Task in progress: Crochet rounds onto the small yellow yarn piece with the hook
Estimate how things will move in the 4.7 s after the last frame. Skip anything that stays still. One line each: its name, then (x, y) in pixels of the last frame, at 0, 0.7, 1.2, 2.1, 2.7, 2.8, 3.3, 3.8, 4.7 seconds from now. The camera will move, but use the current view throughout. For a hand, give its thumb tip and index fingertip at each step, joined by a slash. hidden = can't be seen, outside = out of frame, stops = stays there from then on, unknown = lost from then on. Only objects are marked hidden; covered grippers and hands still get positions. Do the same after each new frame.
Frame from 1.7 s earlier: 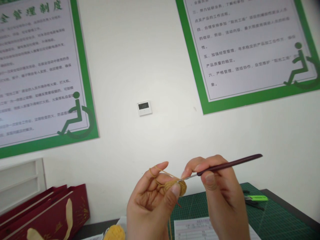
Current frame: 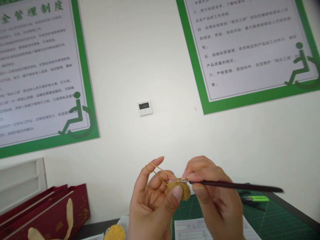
crochet hook with dark red handle: (227, 185) (216, 166) (214, 180) (205, 167) (219, 167) (222, 168) (235, 179) (223, 215) (238, 204)
left hand: (182, 184)/(162, 160) (181, 181)/(161, 157) (181, 182)/(161, 158) (184, 184)/(169, 164) (183, 180)/(168, 164) (182, 180)/(168, 164) (183, 179)/(168, 165) (184, 182)/(166, 164) (183, 182)/(163, 160)
right hand: (194, 183)/(189, 184) (205, 166)/(198, 175) (187, 180)/(187, 181) (196, 168)/(189, 174) (204, 169)/(197, 173) (204, 170)/(197, 173) (202, 178)/(194, 179) (190, 188)/(186, 194) (194, 185)/(190, 186)

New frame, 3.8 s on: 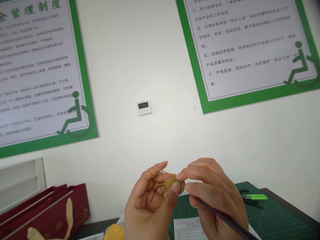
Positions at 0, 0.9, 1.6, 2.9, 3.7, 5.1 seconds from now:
crochet hook with dark red handle: (220, 215) (235, 204) (193, 169) (204, 165) (231, 179) (230, 187)
right hand: (187, 188)/(184, 194) (192, 185)/(187, 186) (184, 164)/(187, 179) (196, 167)/(189, 171) (201, 180)/(192, 181) (195, 179)/(189, 180)

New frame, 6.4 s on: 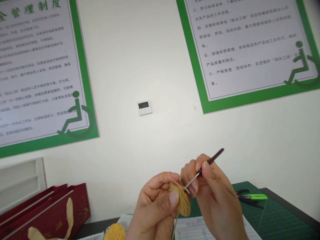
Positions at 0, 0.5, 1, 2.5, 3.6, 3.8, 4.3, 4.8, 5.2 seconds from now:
crochet hook with dark red handle: (204, 169) (202, 167) (217, 164) (235, 193) (205, 168) (197, 167) (207, 164) (223, 170) (223, 170)
small yellow crocheted piece: (182, 200) (176, 189) (175, 186) (172, 184) (178, 199) (178, 191) (176, 187) (173, 185) (172, 185)
left hand: (182, 192)/(179, 177) (180, 181)/(166, 163) (179, 178)/(163, 158) (178, 179)/(156, 156) (178, 192)/(172, 163) (181, 187)/(170, 164) (182, 182)/(167, 163) (180, 181)/(165, 165) (181, 181)/(165, 166)
right hand: (205, 162)/(198, 175) (193, 168)/(186, 173) (204, 168)/(196, 171) (196, 182)/(190, 182) (206, 165)/(198, 177) (197, 162)/(190, 176) (202, 165)/(193, 169) (204, 173)/(197, 175) (206, 173)/(198, 175)

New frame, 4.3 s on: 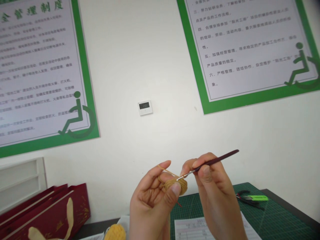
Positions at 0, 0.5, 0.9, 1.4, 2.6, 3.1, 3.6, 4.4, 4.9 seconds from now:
crochet hook with dark red handle: (208, 164) (224, 169) (224, 170) (239, 180) (228, 175) (206, 174) (217, 169) (207, 164) (240, 179)
small yellow crocheted piece: (177, 186) (174, 184) (173, 184) (173, 183) (174, 183) (175, 184) (184, 195) (177, 187) (175, 184)
left hand: (183, 181)/(169, 163) (181, 180)/(166, 165) (182, 180)/(166, 165) (182, 179)/(167, 166) (181, 179)/(163, 158) (181, 181)/(164, 159) (184, 190)/(177, 166) (185, 183)/(170, 165) (183, 180)/(169, 166)
right hand: (203, 164)/(194, 169) (205, 172)/(198, 175) (207, 172)/(199, 175) (204, 178)/(195, 179) (201, 173)/(196, 176) (189, 174)/(188, 179) (212, 170)/(202, 175) (204, 165)/(195, 169) (206, 179)/(197, 180)

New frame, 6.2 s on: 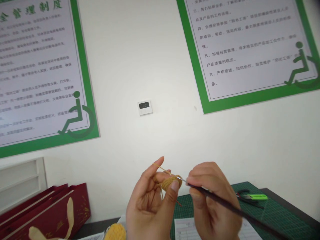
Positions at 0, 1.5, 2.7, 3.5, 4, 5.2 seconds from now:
crochet hook with dark red handle: (227, 206) (215, 209) (213, 163) (239, 203) (209, 204) (208, 168)
small yellow crocheted piece: (171, 183) (187, 198) (176, 185) (176, 184) (174, 184) (184, 198)
left hand: (179, 179)/(162, 160) (190, 193)/(180, 163) (185, 183)/(171, 168) (185, 183)/(168, 168) (183, 181)/(165, 160) (185, 192)/(179, 171)
right hand: (192, 185)/(188, 185) (196, 194)/(190, 194) (209, 165)/(198, 169) (195, 187)/(189, 187) (190, 185)/(185, 187) (211, 162)/(204, 175)

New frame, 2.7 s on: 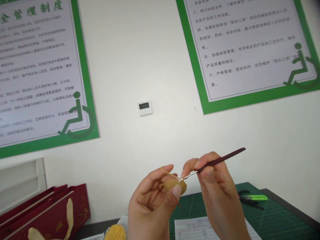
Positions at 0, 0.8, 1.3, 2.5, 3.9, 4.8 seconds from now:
crochet hook with dark red handle: (213, 163) (238, 203) (209, 204) (208, 169) (246, 189) (224, 181)
small yellow crocheted piece: (176, 186) (176, 185) (174, 184) (184, 198) (174, 183) (176, 185)
left hand: (185, 184)/(171, 168) (185, 184)/(169, 168) (183, 181)/(165, 161) (185, 193)/(179, 172) (182, 181)/(169, 168) (184, 184)/(167, 164)
right hand: (208, 165)/(198, 170) (195, 187)/(189, 188) (190, 186)/(185, 187) (211, 163)/(204, 176) (204, 184)/(195, 184) (194, 181)/(190, 180)

